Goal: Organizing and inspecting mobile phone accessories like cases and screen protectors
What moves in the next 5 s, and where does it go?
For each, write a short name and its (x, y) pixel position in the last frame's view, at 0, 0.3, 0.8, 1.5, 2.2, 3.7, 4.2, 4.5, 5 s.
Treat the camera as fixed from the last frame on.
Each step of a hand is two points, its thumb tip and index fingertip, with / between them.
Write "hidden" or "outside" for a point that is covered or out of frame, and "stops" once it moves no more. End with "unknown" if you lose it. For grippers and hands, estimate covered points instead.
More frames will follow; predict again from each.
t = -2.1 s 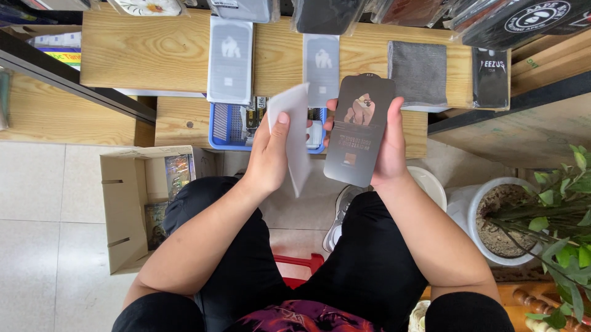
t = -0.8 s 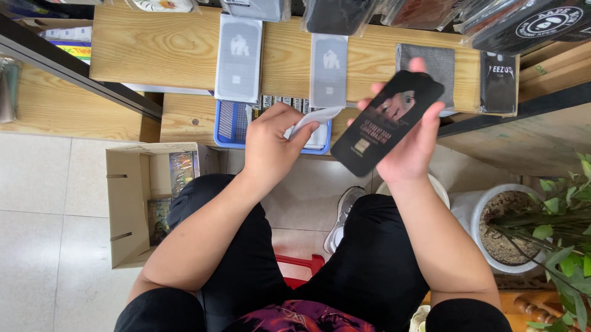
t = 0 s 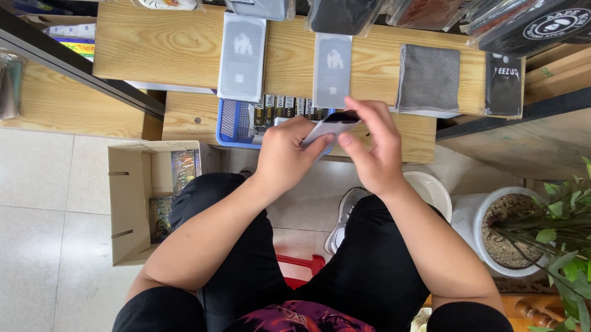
black glass screen protector with gorilla print: (331, 127) (322, 143) (317, 143) (314, 139) (305, 178) (245, 59) (244, 61) (249, 76) (243, 63)
translucent white sleeve: (321, 135) (321, 147) (317, 142) (314, 137) (305, 178) (245, 59) (244, 61) (249, 76) (243, 63)
black glass screen protector with gorilla print: (332, 71) (332, 71) (332, 71) (332, 71) (332, 71) (332, 71) (333, 74) (333, 83) (340, 79)
translucent white sleeve: (332, 71) (332, 71) (332, 71) (332, 71) (332, 71) (332, 71) (333, 73) (333, 83) (340, 79)
left hand: (326, 136)/(323, 137) (329, 133)/(324, 139) (322, 118)/(321, 125) (309, 115)/(305, 124) (327, 126)/(320, 140) (236, 57)/(220, 15) (235, 55)/(235, 34) (266, 60)/(239, 40) (315, 87)/(302, 58)
right hand: (342, 134)/(349, 96) (335, 139)/(346, 106) (327, 144)/(337, 113) (305, 162)/(297, 162) (337, 125)/(331, 145) (334, 103)/(338, 122) (337, 98)/(351, 103) (341, 103)/(351, 98) (339, 107)/(341, 104)

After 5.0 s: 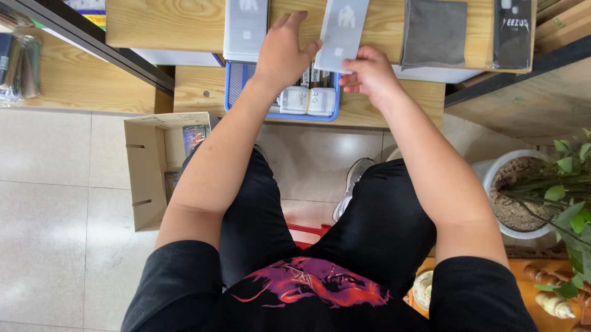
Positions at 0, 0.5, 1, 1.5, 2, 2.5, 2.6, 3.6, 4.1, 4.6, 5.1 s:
black glass screen protector with gorilla print: (343, 30) (305, 54) (308, 82) (308, 77) (339, 114) (383, 77) (393, 71) (324, 123) (312, 109) (301, 101) (291, 87)
translucent white sleeve: (343, 30) (305, 54) (307, 87) (306, 96) (331, 129) (338, 150) (338, 151) (314, 145) (308, 160) (284, 152) (276, 145)
left hand: (318, 41)/(304, 13) (302, 22)/(320, 40) (290, 46)/(345, 68) (297, 52)/(339, 71) (337, 96)/(365, 114) (344, 112)/(379, 143) (340, 114)/(379, 134) (309, 77)/(352, 95) (288, 63)/(338, 80) (275, 46)/(320, 43) (258, 47)/(304, 37)
right hand: (343, 63)/(345, 60) (318, 99)/(315, 89) (302, 123)/(301, 120) (358, 72)/(346, 74) (366, 74)/(369, 77) (432, 25)/(389, 24) (452, 15)/(406, 16) (345, 94)/(318, 65) (331, 104)/(325, 51) (308, 146)/(290, 97) (304, 179)/(274, 141)

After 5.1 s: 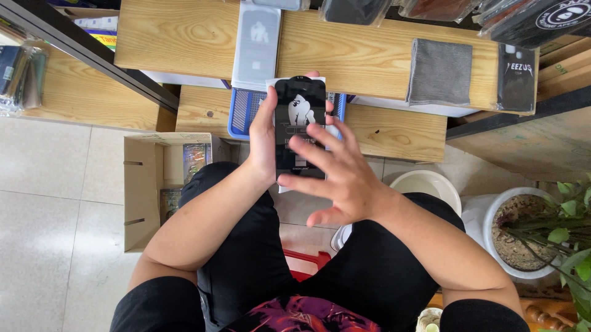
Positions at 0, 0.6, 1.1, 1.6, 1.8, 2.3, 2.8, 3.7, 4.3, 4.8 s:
black glass screen protector with gorilla print: (300, 129) (314, 146) (297, 128) (319, 153) (322, 160) (302, 131) (318, 154) (319, 147) (314, 144) (281, 115)
translucent white sleeve: (282, 186) (292, 198) (272, 84) (290, 203) (291, 207) (292, 205) (293, 204) (291, 197) (296, 198) (296, 170)
left hand: (269, 87)/(315, 79) (292, 94)/(340, 102) (265, 83)/(313, 72) (300, 102)/(345, 110) (306, 110)/(350, 131) (271, 87)/(321, 83) (308, 110)/(343, 121) (297, 105)/(343, 106) (286, 98)/(331, 89) (244, 78)/(282, 62)
right hand: (309, 224)/(279, 181) (311, 184)/(299, 129) (295, 235)/(268, 191) (332, 171)/(309, 124) (353, 151)/(329, 103) (299, 228)/(269, 188) (327, 181)/(301, 130) (349, 143)/(344, 85) (353, 155)/(343, 90) (337, 191)/(311, 133)

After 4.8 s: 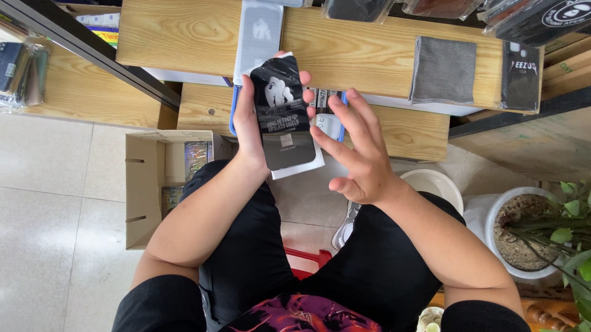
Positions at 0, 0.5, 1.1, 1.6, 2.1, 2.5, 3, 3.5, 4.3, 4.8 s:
black glass screen protector with gorilla print: (283, 113) (278, 105) (273, 108) (277, 110) (295, 118) (321, 137) (334, 152) (342, 136) (382, 126) (381, 127)
translucent white sleeve: (297, 168) (293, 157) (290, 159) (292, 159) (284, 148) (303, 139) (320, 136) (326, 126) (306, 130) (308, 131)
left hand: (245, 75)/(284, 59) (232, 73)/(258, 49) (227, 74)/(260, 51) (230, 75)/(265, 56) (263, 80)/(281, 64) (314, 113)/(324, 81) (352, 157)/(348, 97) (358, 156)/(332, 79) (306, 109)/(316, 77) (307, 109)/(320, 80)
right hand: (339, 189)/(312, 131) (324, 213)/(292, 161) (337, 195)/(307, 146) (334, 198)/(309, 147) (325, 214)/(292, 169) (338, 186)/(309, 142) (370, 158)/(341, 112) (354, 129)/(351, 81) (440, 96)/(348, 100) (428, 104)/(356, 98)

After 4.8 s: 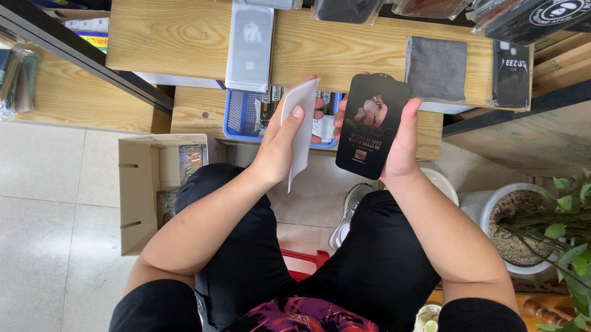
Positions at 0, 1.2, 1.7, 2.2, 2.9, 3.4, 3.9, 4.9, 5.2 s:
black glass screen protector with gorilla print: (373, 126) (375, 122) (376, 124) (375, 125) (400, 101) (366, 110) (323, 141) (306, 128) (300, 131)
translucent white sleeve: (300, 132) (301, 132) (302, 133) (314, 131) (317, 124) (322, 131) (319, 147) (306, 127) (300, 130)
left hand: (298, 109)/(311, 80) (298, 108)/(311, 82) (298, 108)/(317, 84) (304, 109)/(323, 112) (321, 121)/(316, 123) (327, 131)/(327, 126) (333, 130)/(333, 132) (298, 94)/(301, 111) (267, 68)/(286, 92)
right hand: (418, 102)/(347, 97) (423, 95)/(366, 67) (424, 101)/(372, 69) (416, 111)/(373, 72) (458, 91)/(436, 71) (382, 104)/(411, 75) (360, 117)/(349, 93) (296, 173)/(297, 180) (291, 176)/(289, 186)

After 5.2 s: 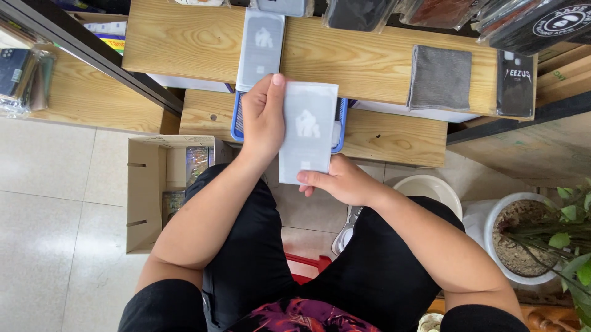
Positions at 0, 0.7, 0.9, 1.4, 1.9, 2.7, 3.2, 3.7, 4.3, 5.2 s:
black glass screen protector with gorilla print: (307, 134) (334, 154) (326, 159) (322, 163) (315, 139) (266, 66) (262, 49) (263, 43) hidden hidden
translucent white sleeve: (307, 133) (334, 154) (326, 158) (322, 163) (315, 139) (266, 66) (262, 49) (263, 43) hidden hidden
stack of sleeved screen protectors: (261, 50) (261, 50) (261, 50) (261, 50) (261, 50) (261, 50) (261, 50) (263, 52) (281, 59) (359, 68)
left hand: (277, 72)/(294, 96) (335, 127)/(323, 139) (336, 126)/(322, 140) (329, 119)/(328, 140) (293, 89)/(304, 110) (261, 66)/(242, 34) (269, 45)/(252, 38) (280, 64)/(256, 36) (291, 76)/(269, 42) (347, 93)/(335, 41)
right hand: (297, 177)/(295, 188) (358, 114)/(357, 135) (346, 126)/(342, 139) (354, 130)/(345, 141) (328, 150)/(322, 160) (327, 140)/(328, 150) (322, 144)/(322, 138) (335, 116)/(335, 115) (331, 114)/(328, 109) (360, 74)/(365, 56)

